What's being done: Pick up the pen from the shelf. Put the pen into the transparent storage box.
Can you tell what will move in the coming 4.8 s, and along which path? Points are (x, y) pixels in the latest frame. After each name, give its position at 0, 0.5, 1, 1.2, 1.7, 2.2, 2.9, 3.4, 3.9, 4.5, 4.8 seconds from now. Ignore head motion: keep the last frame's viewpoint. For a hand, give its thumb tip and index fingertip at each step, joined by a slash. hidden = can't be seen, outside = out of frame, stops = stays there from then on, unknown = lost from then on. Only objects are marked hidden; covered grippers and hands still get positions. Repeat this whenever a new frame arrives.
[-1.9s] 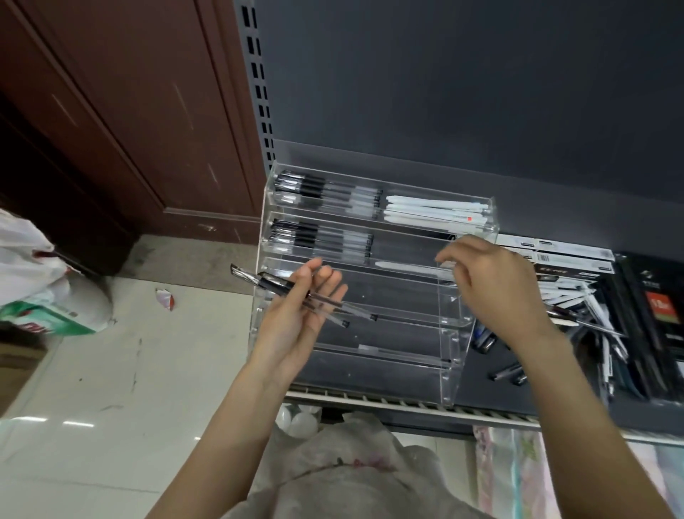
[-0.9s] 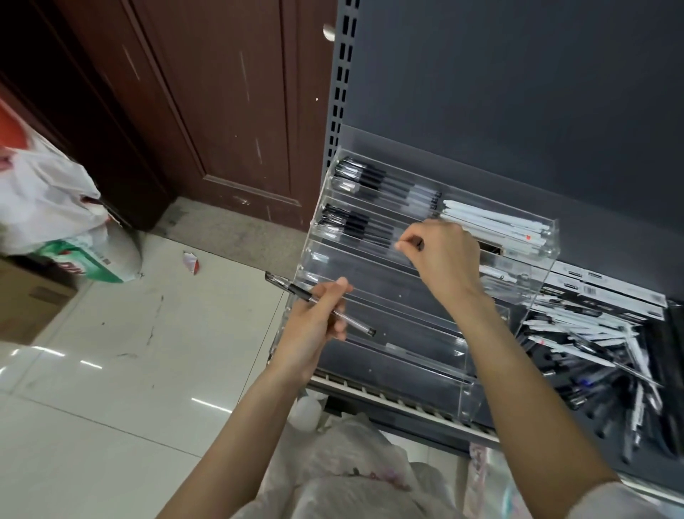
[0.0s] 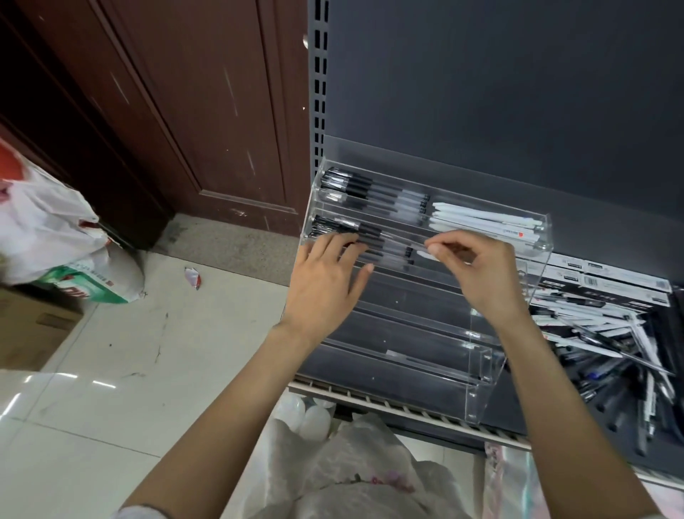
bunch of black gel pens: hidden hidden hidden hidden hidden hidden (572, 383) (590, 355) (664, 329) (635, 356) (657, 384)
left hand: (368, 264)/(361, 252) (352, 254)/(352, 239) (360, 255)/(361, 232) (464, 324)/(478, 316) (584, 408)/(568, 370) (595, 393)/(580, 366) (603, 374)/(587, 373) (617, 350)/(617, 360) (678, 315)/outside (649, 356)/(662, 350) (656, 385)/(667, 384)
right hand: (430, 247)/(424, 240) (397, 252)/(394, 251) (465, 303)/(459, 287) (513, 386)/(502, 375) (615, 453)/(629, 428) (613, 445)/(624, 413) (624, 427)/(636, 396) (661, 388)/(658, 364) (664, 387)/(681, 387) outside outside/(673, 326)

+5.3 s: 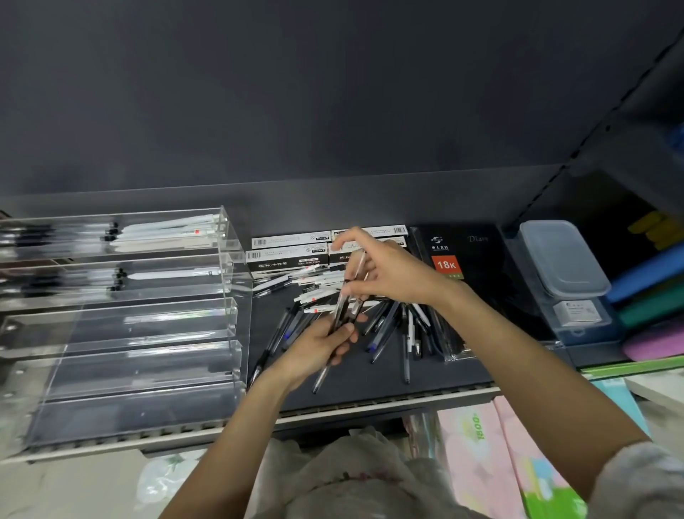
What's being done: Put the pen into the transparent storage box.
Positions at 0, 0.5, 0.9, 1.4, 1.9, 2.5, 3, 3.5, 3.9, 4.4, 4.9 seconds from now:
bunch of black gel pens: (341, 319) (330, 323) (361, 280) (330, 307) (166, 406) outside (14, 356) (19, 355) (27, 360) (20, 387) (23, 370)
left hand: (352, 325)/(366, 321) (330, 307)/(332, 301) (350, 276)/(350, 269) (330, 300)/(338, 292) (153, 400)/(164, 388) outside outside outside outside outside outside
right hand: (339, 291)/(331, 255) (403, 235)/(408, 238) (392, 293)/(390, 292) (377, 307)/(373, 314) (206, 395)/(202, 389) (77, 283)/(72, 283) (93, 281)/(81, 281) (19, 289)/(15, 275) (11, 366)/(12, 355) (90, 328)/(71, 326) outside/(2, 370)

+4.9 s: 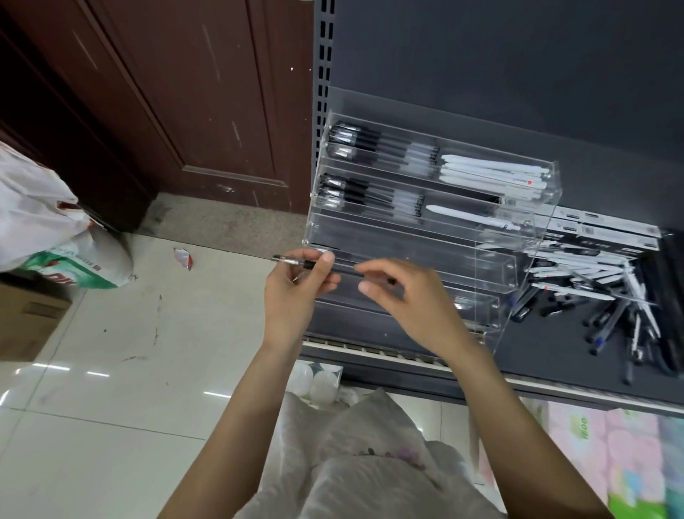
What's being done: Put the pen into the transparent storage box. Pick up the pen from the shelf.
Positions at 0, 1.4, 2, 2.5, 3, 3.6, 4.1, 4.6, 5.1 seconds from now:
bunch of black gel pens: (331, 269) (358, 254) (370, 246) stops
bunch of mostly white pens: hidden hidden hidden hidden (571, 267) (623, 269) (648, 308) (649, 318) (648, 328)
left hand: (330, 254)/(326, 255) (374, 254)/(380, 229) (580, 304)/(574, 288) (547, 289)/(554, 258) (562, 283)/(560, 258) (631, 288)/(622, 292) (659, 326)/(647, 329) (655, 338)/(652, 338) (639, 349)/(641, 349)
right hand: (360, 282)/(353, 269) (354, 265)/(350, 233) (623, 323)/(612, 310) (580, 334)/(606, 294) (584, 326)/(608, 289) (640, 293)/(630, 280) (661, 299)/(642, 295) (661, 317)/(674, 277) (662, 292)/(650, 288)

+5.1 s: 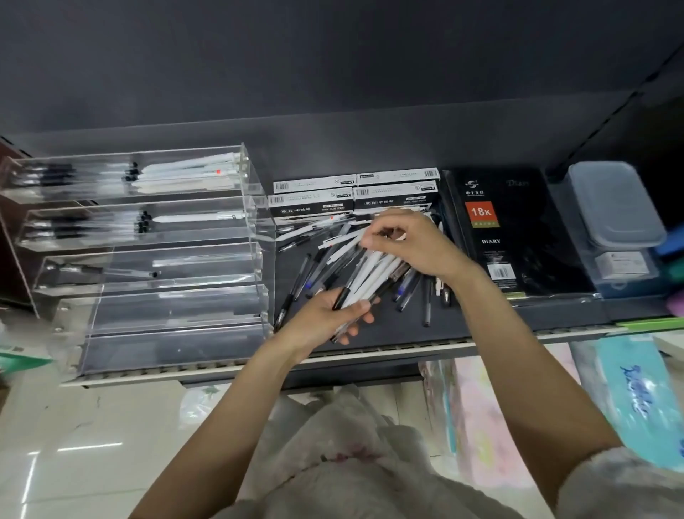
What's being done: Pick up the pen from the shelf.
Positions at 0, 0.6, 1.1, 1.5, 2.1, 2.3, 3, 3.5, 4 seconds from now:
bunch of mostly white pens: (369, 278) (370, 266) (337, 235) (344, 248) (285, 266) (195, 296) outside outside (4, 313)
black gel pen: hidden (387, 216) (351, 230) (361, 249) (301, 256) (203, 285) (100, 275) hidden hidden
black gel pen: hidden hidden hidden hidden hidden hidden outside (1, 308) (106, 260)
left hand: (368, 301)/(378, 299) (364, 291)/(373, 292) (353, 246)/(363, 234) (363, 265)/(371, 247) (304, 283)/(317, 274) (215, 303)/(236, 291) outside outside/(23, 301) (21, 309)/(29, 294)
right hand: (361, 240)/(357, 239) (418, 185)/(419, 192) (374, 264)/(371, 247) (371, 278)/(366, 272) (312, 288)/(305, 284) (233, 308)/(227, 305) (113, 277)/(113, 270) (4, 305)/(11, 301) (127, 263)/(117, 264)

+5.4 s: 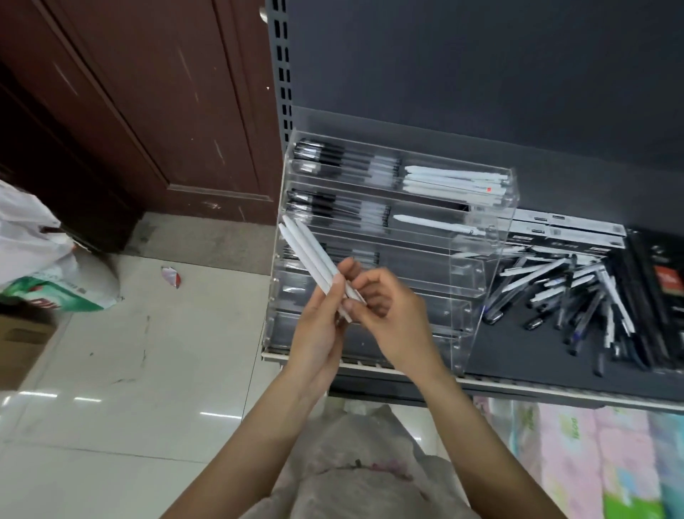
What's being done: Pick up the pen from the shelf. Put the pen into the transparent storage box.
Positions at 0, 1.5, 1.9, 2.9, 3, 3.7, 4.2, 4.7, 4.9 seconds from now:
bunch of mostly white pens: (318, 266) (377, 263) (379, 267) (411, 254) (423, 244) (440, 228) stops
left hand: (341, 278)/(357, 264) (404, 262)/(419, 287) (413, 267)/(422, 260) (441, 256)/(431, 255) (456, 241)/(454, 244) (416, 235)/(414, 235) (414, 240)/(422, 230) (550, 330)/(553, 324) (563, 347)/(567, 319)
right hand: (340, 301)/(350, 289) (447, 229)/(448, 229) (484, 235)/(485, 227) (445, 280)/(450, 267) (465, 267)/(472, 254) (491, 235)/(473, 237) (489, 243)/(478, 232) (550, 386)/(544, 369) (564, 395)/(562, 376)

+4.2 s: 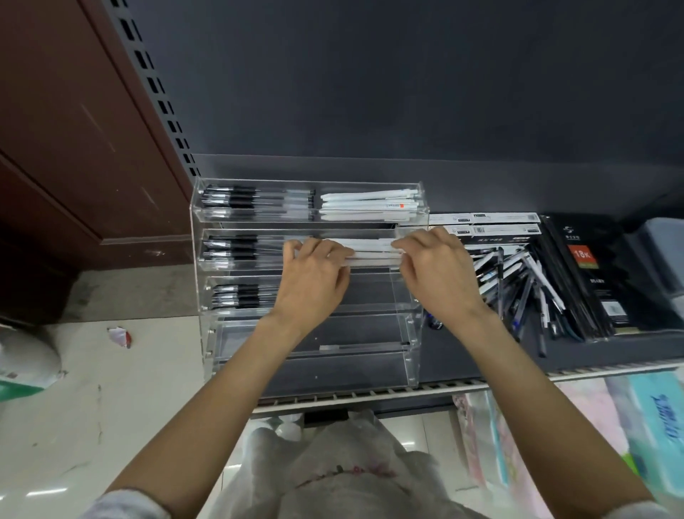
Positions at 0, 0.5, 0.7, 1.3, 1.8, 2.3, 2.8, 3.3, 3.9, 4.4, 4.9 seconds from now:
bunch of black and blue pens: hidden hidden hidden hidden (428, 305) (464, 301) (525, 309) (540, 317) (559, 329) (568, 310) (549, 276)
left hand: (341, 266)/(347, 255) (469, 337)/(472, 331) (497, 343)/(497, 314) (449, 307)/(414, 294) (444, 297)/(429, 293) (475, 279)/(481, 289) (543, 299)/(550, 303) (560, 300)/(566, 297) (567, 321)/(578, 321) (564, 280)/(574, 304) (546, 261)/(559, 256)
right hand: (411, 257)/(399, 248) (494, 383)/(487, 367) (513, 386)/(508, 366) (512, 332)/(501, 302) (483, 332)/(471, 302) (488, 328)/(475, 300) (547, 268)/(542, 248) (560, 269)/(548, 255) (572, 280)/(563, 275) (607, 260)/(599, 255) (581, 295)/(569, 300)

